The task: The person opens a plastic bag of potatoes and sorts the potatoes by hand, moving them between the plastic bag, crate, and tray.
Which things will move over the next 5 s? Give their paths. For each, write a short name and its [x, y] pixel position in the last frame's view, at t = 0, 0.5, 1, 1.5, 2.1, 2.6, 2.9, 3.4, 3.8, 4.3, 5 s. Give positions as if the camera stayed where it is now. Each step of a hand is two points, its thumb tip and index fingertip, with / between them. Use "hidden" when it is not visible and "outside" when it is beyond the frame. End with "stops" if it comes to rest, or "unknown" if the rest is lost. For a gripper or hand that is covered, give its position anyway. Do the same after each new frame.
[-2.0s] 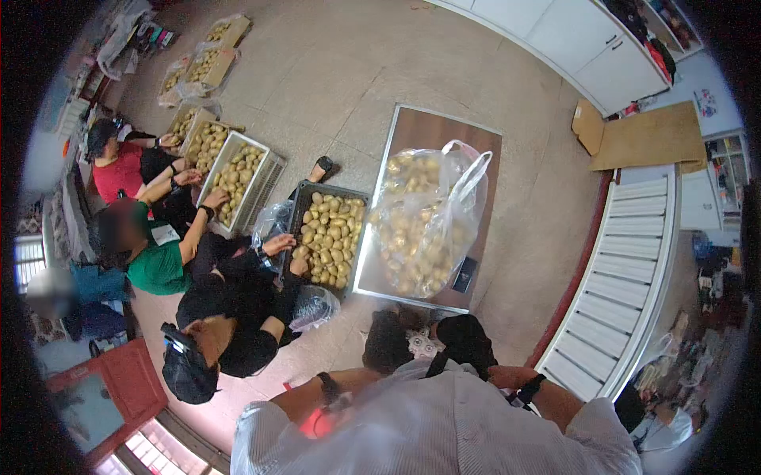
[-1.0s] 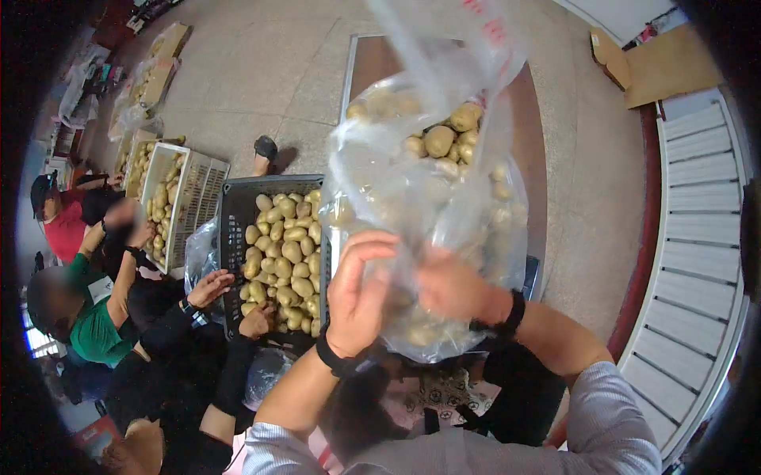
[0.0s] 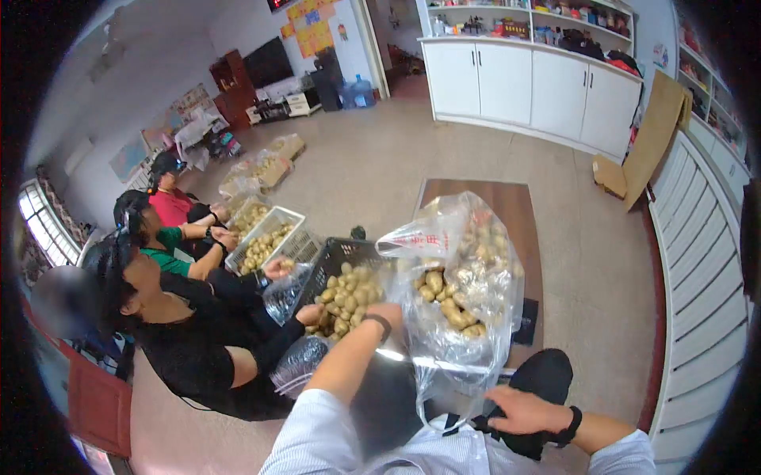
clear plastic bag of potatoes: [452, 303] [446, 305] [442, 290] [450, 286] [446, 284] [445, 296] [447, 290] [460, 291] [459, 290] [460, 289] [467, 287]
left hand: [399, 316]/[396, 313] [429, 317]/[430, 306] [409, 320]/[406, 315] [407, 309]/[397, 306] [441, 345]/[442, 331] [449, 376]/[446, 366] [474, 360]/[466, 352] [480, 365]/[480, 350] [482, 365]/[481, 354] [485, 353]/[482, 345] [449, 312]/[449, 318]
right hand: [489, 417]/[483, 392] [423, 279]/[426, 272] [444, 231]/[451, 228] [496, 245]/[497, 235] [483, 254]/[489, 241] [481, 270]/[483, 271] [466, 254]/[469, 256] [477, 244]/[479, 228] [499, 295]/[495, 280] [493, 324]/[489, 315] [484, 335]/[484, 319]

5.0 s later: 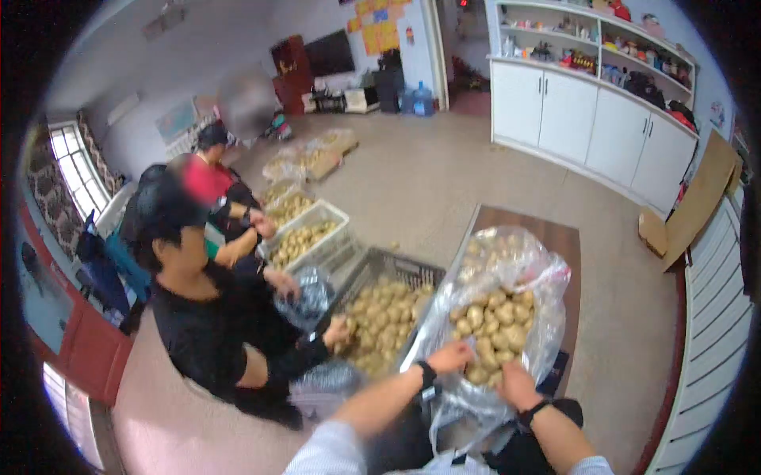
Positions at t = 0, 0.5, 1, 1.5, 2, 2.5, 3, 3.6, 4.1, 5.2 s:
yellow potato: hidden hidden hidden [488, 354] [456, 345] [399, 330] [392, 334] hidden hidden hidden
yellow potato: hidden hidden hidden hidden hidden [476, 374] [479, 372] [489, 364] [471, 361] [404, 330]
left hand: [474, 352]/[471, 358] [458, 345]/[456, 350] [464, 331]/[464, 335] [477, 338]/[477, 342] [453, 330]/[459, 333] [400, 321]/[401, 319] [392, 327]/[390, 325] [413, 321]/[416, 322] [464, 340]/[464, 344] [396, 316]/[402, 317]
right hand: [501, 381]/[505, 365] [497, 387]/[501, 367] [495, 384]/[501, 369] [486, 358]/[491, 346] [475, 362]/[476, 351] [480, 382]/[475, 364] [479, 380]/[482, 361] [484, 365]/[490, 355] [468, 363]/[468, 360] [489, 371]/[491, 349]

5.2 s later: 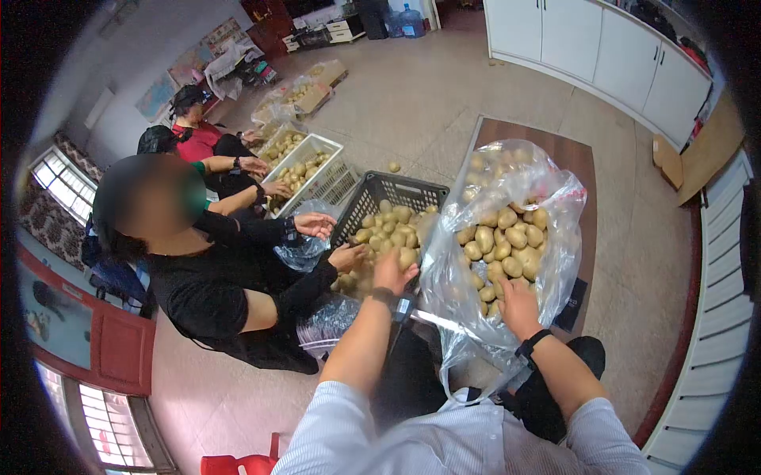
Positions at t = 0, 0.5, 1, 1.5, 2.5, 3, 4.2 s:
yellow potato: hidden [503, 291] [516, 281] [513, 294] [489, 293] [422, 253] [387, 267]
left hand: [396, 243]/[404, 244] [389, 258]/[390, 257] [396, 275]/[386, 276] [396, 270]/[389, 272] [498, 291]/[498, 285] [418, 240]/[423, 241] [399, 273]/[388, 272]
right hand: [503, 300]/[504, 276] [509, 302]/[507, 280] [516, 292]/[519, 268] [516, 300]/[515, 279] [508, 277]/[494, 298] [509, 307]/[515, 295] [512, 293]/[523, 274]

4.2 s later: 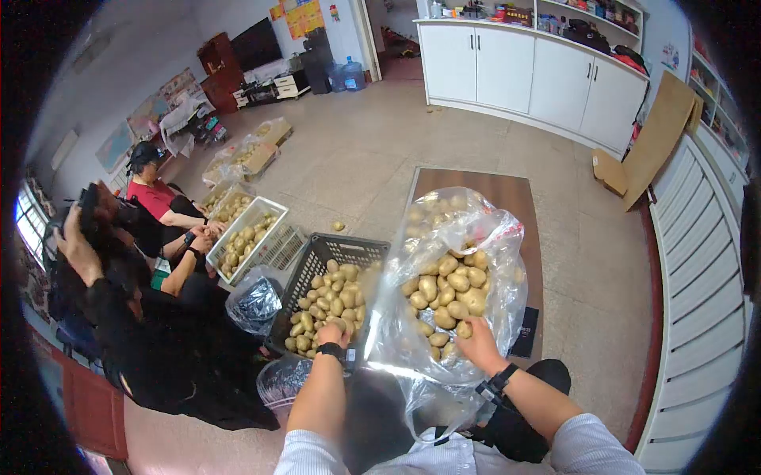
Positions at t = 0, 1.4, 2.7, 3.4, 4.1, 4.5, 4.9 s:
yellow potato: [465, 329] hidden [462, 329] [463, 331] [457, 333] [453, 334] [450, 335]
left hand: [349, 329]/[338, 329] [385, 267]/[394, 260] [429, 322]/[426, 321] [439, 330]/[435, 330] [429, 328]/[426, 328] [431, 327]/[428, 328] [428, 322]/[429, 325]
right hand: [459, 335]/[467, 316] [443, 263]/[455, 232] [462, 331]/[467, 302] [466, 340]/[465, 327] [480, 329]/[481, 314] [477, 329]/[479, 316] [450, 324]/[451, 327]

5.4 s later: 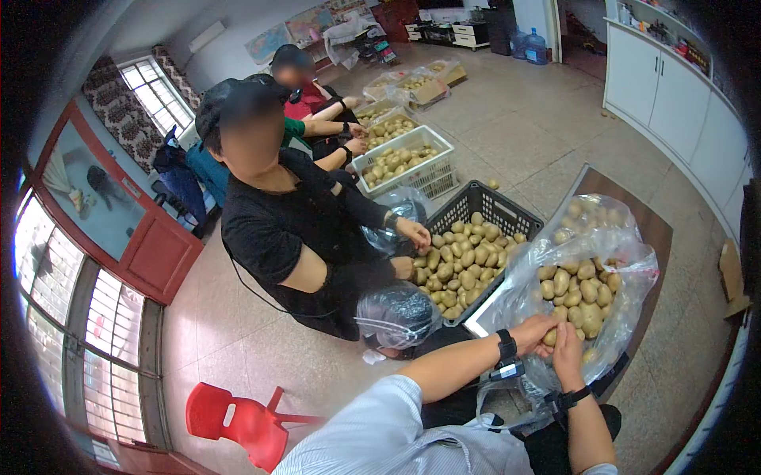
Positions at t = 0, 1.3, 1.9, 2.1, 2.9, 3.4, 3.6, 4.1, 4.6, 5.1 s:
yellow potato: [552, 336] [506, 280] [466, 273] hidden hidden hidden hidden hidden hidden hidden
yellow potato: hidden hidden [568, 354] [567, 354] [554, 354] [546, 354] [545, 354] [555, 343] [544, 333] [465, 277]
left hand: [560, 315]/[563, 327] [508, 266]/[509, 266] [478, 272]/[467, 269] [465, 272]/[458, 270] [544, 302]/[549, 301] [540, 339]/[540, 338] [540, 343]/[538, 340] [554, 326]/[549, 324] [552, 312]/[551, 319] [463, 264]/[457, 262]
right hand: [562, 323]/[559, 328] [566, 356]/[575, 349] [571, 354]/[576, 348] [569, 357]/[576, 350] [565, 356]/[567, 354] [545, 355]/[555, 347] [548, 353]/[554, 349] [558, 339]/[566, 339] [555, 325]/[558, 320] [620, 301]/[638, 292]

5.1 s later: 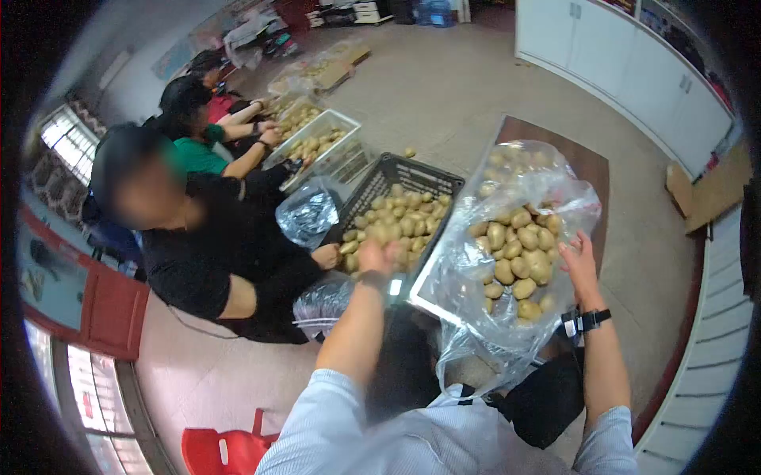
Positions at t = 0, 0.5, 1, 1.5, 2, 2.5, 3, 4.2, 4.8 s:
yellow potato: hidden hidden [520, 265] [500, 270] [471, 261] [423, 242] [402, 251] hidden hidden
yellow potato: hidden hidden hidden hidden [502, 273] [519, 290] [522, 289] [523, 316] [525, 310]
left hand: [386, 240]/[379, 239] [435, 228]/[436, 223] [476, 253]/[479, 249] [485, 256]/[479, 259] [471, 243]/[477, 250] [418, 228]/[424, 230] [407, 253]/[394, 251] [475, 249]/[498, 262] [492, 268]/[501, 279]
right hand: [563, 241]/[581, 228] [533, 287]/[544, 271] [519, 273]/[523, 253] [504, 270]/[509, 256] [503, 281]/[506, 272] [520, 292]/[524, 278] [521, 291]/[530, 274] [543, 222]/[555, 166] [526, 305]/[533, 295]

